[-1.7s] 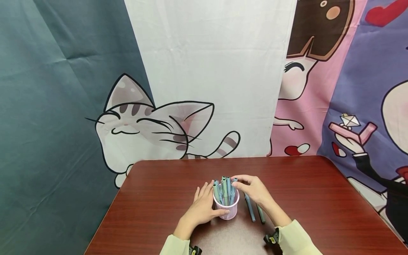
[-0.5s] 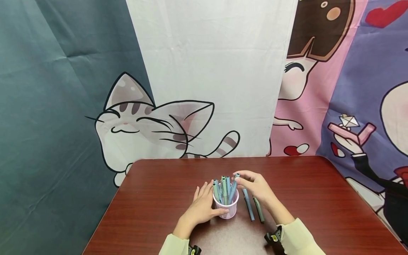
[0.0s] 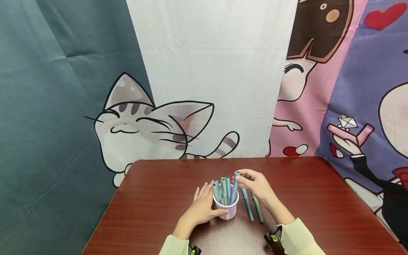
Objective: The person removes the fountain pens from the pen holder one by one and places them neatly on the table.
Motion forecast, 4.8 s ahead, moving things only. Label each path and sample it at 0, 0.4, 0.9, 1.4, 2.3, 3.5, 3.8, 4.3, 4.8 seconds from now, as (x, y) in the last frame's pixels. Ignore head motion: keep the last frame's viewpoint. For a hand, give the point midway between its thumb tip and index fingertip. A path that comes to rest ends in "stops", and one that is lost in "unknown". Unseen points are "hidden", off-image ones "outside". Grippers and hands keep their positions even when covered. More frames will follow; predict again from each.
blue fountain pen: (235, 190) (236, 187) (242, 183) (249, 184) (264, 190) (268, 195) (268, 198) (268, 200) (268, 202)
right hand: (235, 177) (239, 172) (247, 165) (252, 166) (263, 172) (265, 178) (265, 180) (263, 184) (263, 187)

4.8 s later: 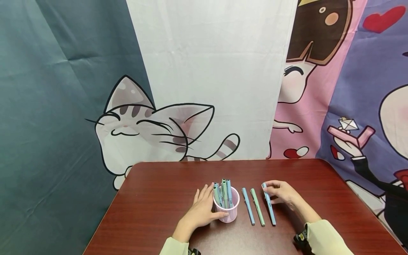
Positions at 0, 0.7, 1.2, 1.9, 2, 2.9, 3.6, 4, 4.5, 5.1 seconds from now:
blue fountain pen: (269, 205) (268, 208) (268, 208) (268, 208) (268, 208) (270, 213) stops
right hand: (263, 189) (263, 194) (261, 193) (263, 193) (263, 193) (259, 185) (246, 181) (240, 183) (232, 184) (230, 185)

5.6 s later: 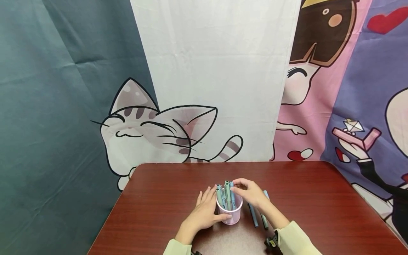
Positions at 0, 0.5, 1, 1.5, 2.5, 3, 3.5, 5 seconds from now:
blue fountain pen: (233, 196) (233, 195) (235, 193) (239, 188) (252, 184) (260, 185) (268, 190) (284, 201)
right hand: (231, 187) (231, 188) (233, 182) (239, 173) (254, 166) (262, 168) (269, 171) (283, 183)

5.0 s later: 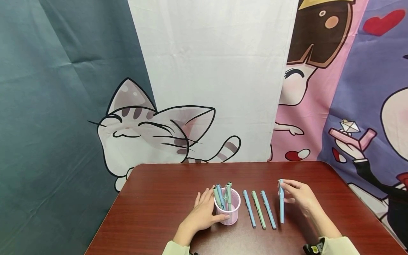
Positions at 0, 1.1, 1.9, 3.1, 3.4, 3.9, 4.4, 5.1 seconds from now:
blue fountain pen: (282, 201) (280, 207) (279, 210) (279, 210) (280, 206) stops
right hand: (280, 184) (277, 192) (274, 195) (275, 192) (272, 187) (262, 185) (248, 185) (238, 187)

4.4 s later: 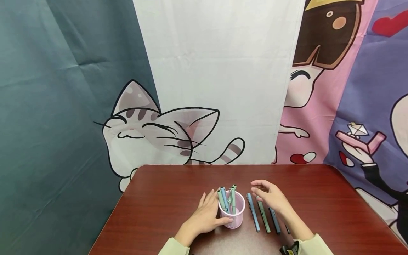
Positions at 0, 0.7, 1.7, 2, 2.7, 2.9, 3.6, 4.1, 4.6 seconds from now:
right hand: (252, 188) (242, 190) (235, 192) (232, 192) (229, 191) (228, 191) (229, 191) (233, 196) (238, 191)

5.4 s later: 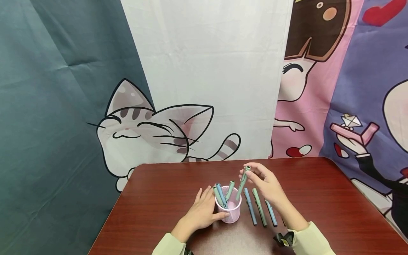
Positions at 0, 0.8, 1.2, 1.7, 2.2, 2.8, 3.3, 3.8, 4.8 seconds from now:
green fountain pen: (242, 183) (257, 194) (263, 197) (273, 200) (282, 203) (291, 205) (295, 206) stops
right hand: (245, 171) (256, 175) (261, 178) (272, 182) (279, 183) (287, 185) (290, 187) (292, 189) (292, 191)

